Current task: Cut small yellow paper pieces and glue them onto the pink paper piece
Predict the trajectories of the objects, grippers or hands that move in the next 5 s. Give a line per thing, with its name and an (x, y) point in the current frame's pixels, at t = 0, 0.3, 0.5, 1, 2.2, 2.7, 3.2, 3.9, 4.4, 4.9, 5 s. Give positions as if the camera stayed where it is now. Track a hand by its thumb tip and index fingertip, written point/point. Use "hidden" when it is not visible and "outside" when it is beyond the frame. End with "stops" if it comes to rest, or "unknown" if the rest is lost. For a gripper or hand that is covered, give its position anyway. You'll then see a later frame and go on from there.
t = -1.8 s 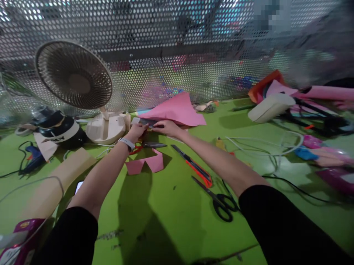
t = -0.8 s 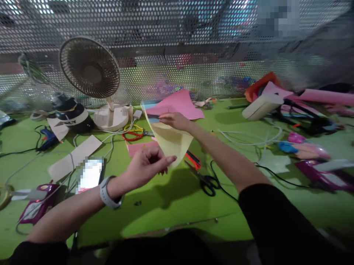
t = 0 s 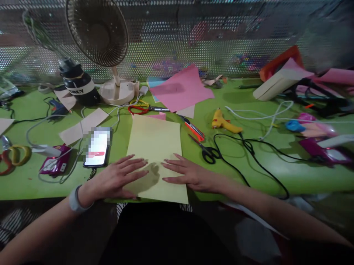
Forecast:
yellow paper sheet: (156, 156) (163, 150) (162, 152) (161, 145) (167, 139) (173, 134) (168, 140) (172, 141) (166, 138) (173, 145) (170, 144)
left hand: (136, 201)/(148, 172) (140, 197)/(149, 170) (143, 181)/(147, 166) (142, 172)/(147, 170) (150, 155)/(145, 159) (160, 178)/(164, 158) (162, 188)/(166, 162) (160, 183)/(165, 168) (153, 158)/(148, 163) (152, 162)/(148, 165) (152, 162)/(148, 165)
right hand: (183, 181)/(163, 182) (181, 162)/(167, 160) (181, 168)/(169, 161) (183, 169)/(172, 163) (173, 167)/(162, 159) (169, 177)/(162, 159) (172, 174)/(165, 162) (177, 171)/(166, 165) (175, 161)/(170, 157) (176, 160)/(177, 162) (175, 161)/(180, 163)

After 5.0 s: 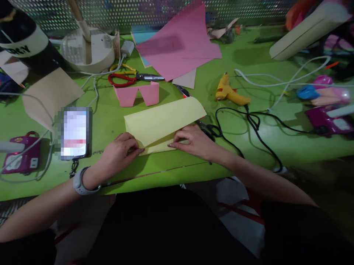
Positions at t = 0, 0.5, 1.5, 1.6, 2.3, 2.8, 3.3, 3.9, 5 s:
yellow paper sheet: (163, 126) (165, 122) (169, 122) (170, 120) (155, 117) (158, 119) (167, 120) (174, 119) (178, 124)
left hand: (142, 149)/(138, 152) (142, 151)/(136, 152) (158, 183)/(160, 157) (159, 185)/(161, 159) (140, 151)/(138, 152) (139, 146)/(137, 148) (139, 148)/(138, 146) (151, 166)/(155, 148) (158, 178)/(158, 145)
right hand: (168, 144)/(173, 145) (168, 147)/(176, 147) (171, 147)/(176, 149) (171, 148)/(177, 150) (166, 145)/(171, 145) (171, 145)/(176, 148) (170, 145)/(175, 147) (170, 145)/(175, 147) (187, 149)/(179, 133)

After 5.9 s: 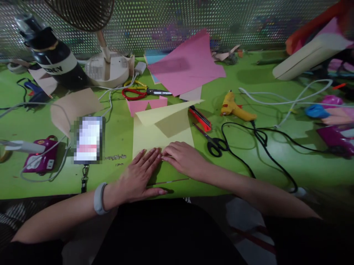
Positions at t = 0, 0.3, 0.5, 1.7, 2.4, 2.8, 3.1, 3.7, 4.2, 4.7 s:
yellow paper sheet: (163, 132) (173, 131) (172, 133) (168, 135) (169, 134) (166, 135) (166, 139) (167, 133) (164, 123) (168, 129)
left hand: (166, 196)/(164, 155) (167, 196)/(165, 154) (167, 197)/(164, 155) (165, 197)/(164, 156) (163, 197)/(163, 157) (159, 199)/(160, 158) (145, 200)/(145, 160) (161, 198)/(159, 159) (148, 195)/(150, 157) (150, 170)/(150, 155)
right hand: (163, 159)/(165, 157) (163, 158)/(163, 157) (164, 159)/(164, 160) (168, 178)/(163, 157) (163, 190)/(158, 158) (169, 190)/(165, 159) (179, 189)/(180, 162) (166, 183)/(161, 157) (181, 186)/(182, 154) (174, 165)/(175, 153)

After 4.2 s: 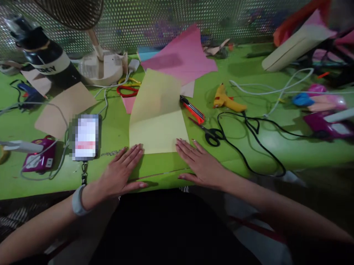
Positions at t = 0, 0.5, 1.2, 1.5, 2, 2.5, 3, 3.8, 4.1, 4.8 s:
yellow paper sheet: (158, 116) (162, 122) (159, 120) (153, 118) (147, 114) (145, 113) (141, 109) (143, 112) stops
red and black utility knife: (192, 110) (192, 110) (192, 110) (192, 110) (192, 110) (197, 99) (204, 105) (195, 134) stops
left hand: (146, 186)/(146, 150) (146, 163)/(146, 149) (138, 149)/(138, 151) (139, 146)/(137, 149) (138, 141)/(135, 145) (138, 138)/(133, 143) (134, 143)/(136, 139) (153, 163)/(159, 138) (155, 167)/(160, 138) (165, 171)/(167, 137)
right hand: (177, 176)/(176, 146) (169, 157)/(170, 146) (151, 148)/(154, 146) (162, 142)/(163, 141) (210, 122)/(207, 123) (188, 113)/(193, 109) (208, 114)/(210, 110) (193, 141)/(196, 134) (194, 139)/(191, 131) (198, 141)/(192, 133)

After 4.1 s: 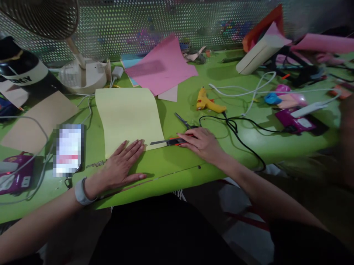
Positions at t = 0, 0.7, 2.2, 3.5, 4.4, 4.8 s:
red and black utility knife: (174, 141) (177, 142) (173, 144) (175, 146) (172, 148) (169, 150)
black scissors: (185, 124) (185, 124) (187, 128) (188, 128) (185, 130) (182, 132)
left hand: (145, 176)/(147, 145) (154, 179)/(154, 144) (154, 181)/(153, 144) (156, 181)/(153, 145) (156, 181)/(152, 144) (156, 182)/(152, 142)
right hand: (181, 144)/(178, 136) (185, 145)/(179, 138) (180, 148)/(174, 140) (184, 149)/(178, 143) (179, 151)/(173, 145) (177, 153)/(171, 147)

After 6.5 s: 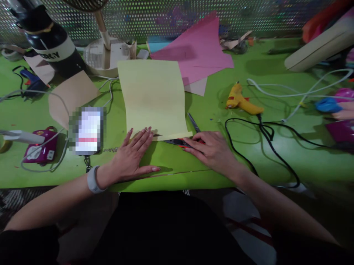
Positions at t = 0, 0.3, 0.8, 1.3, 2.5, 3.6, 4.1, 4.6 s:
red and black utility knife: (180, 143) (178, 143) (174, 145) (174, 144) (162, 146) (155, 148) (201, 124) (218, 121)
black scissors: (196, 126) (194, 125) (191, 126) (190, 127) (186, 128) (182, 127) (179, 137) (179, 137)
left hand: (159, 171)/(158, 133) (155, 172)/(154, 135) (155, 174)/(154, 135) (144, 167)/(143, 132) (137, 163)/(136, 132) (138, 167)/(136, 132) (137, 154)/(139, 129) (145, 162)/(151, 136)
right hand: (188, 148)/(184, 140) (184, 148)/(181, 141) (179, 150)/(176, 142) (178, 149)/(176, 142) (167, 151)/(165, 143) (159, 152)/(156, 145) (204, 132)/(201, 121) (171, 141)/(162, 127)

